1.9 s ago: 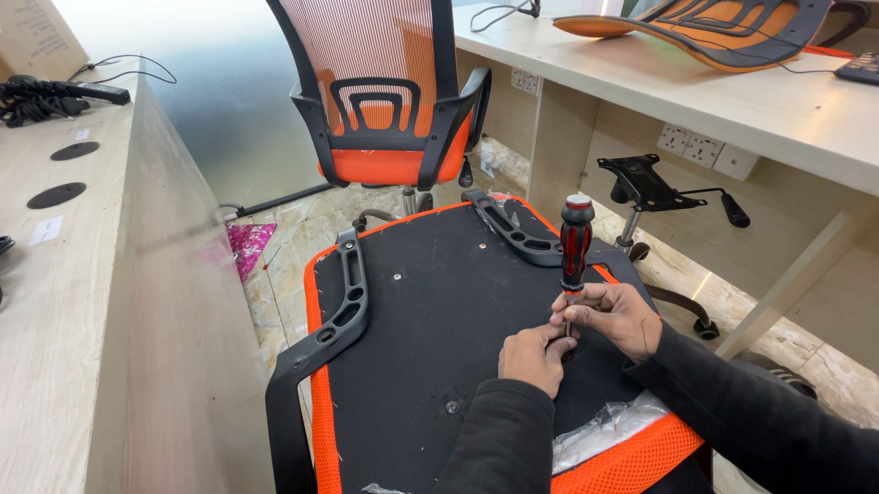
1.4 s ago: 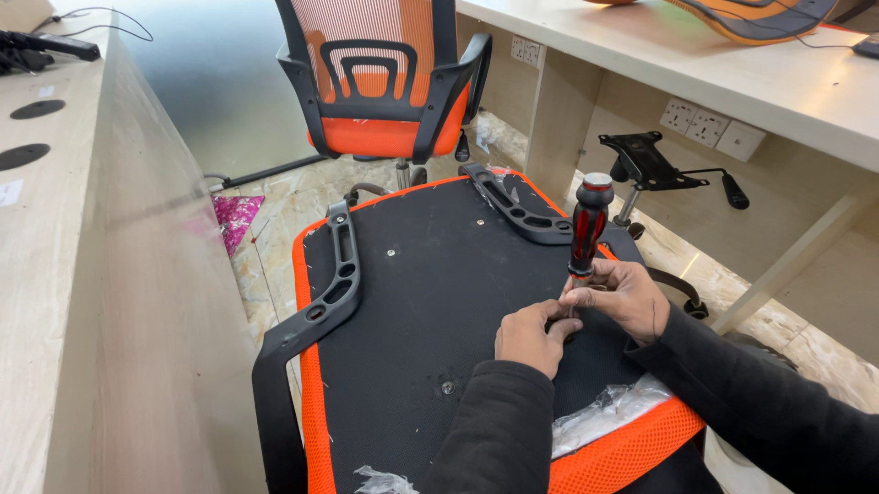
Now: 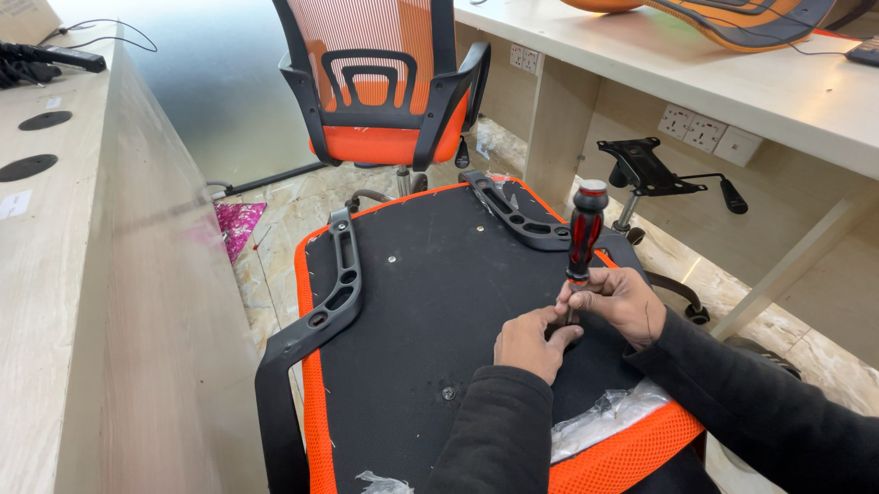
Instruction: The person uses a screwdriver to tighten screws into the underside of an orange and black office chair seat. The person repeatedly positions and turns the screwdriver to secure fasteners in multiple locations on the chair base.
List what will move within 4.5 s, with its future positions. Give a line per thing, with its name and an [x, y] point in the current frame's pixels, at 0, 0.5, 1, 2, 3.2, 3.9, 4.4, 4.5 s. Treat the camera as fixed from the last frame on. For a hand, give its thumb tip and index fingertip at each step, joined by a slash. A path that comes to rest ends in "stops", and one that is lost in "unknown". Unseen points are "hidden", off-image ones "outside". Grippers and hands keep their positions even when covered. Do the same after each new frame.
right hand: [572, 299]/[564, 296] [571, 305]/[565, 296] [574, 306]/[564, 301] [577, 308]/[564, 305] [577, 309]/[567, 299] [579, 307]/[563, 293] [588, 287]/[568, 277] [588, 286]/[568, 277]

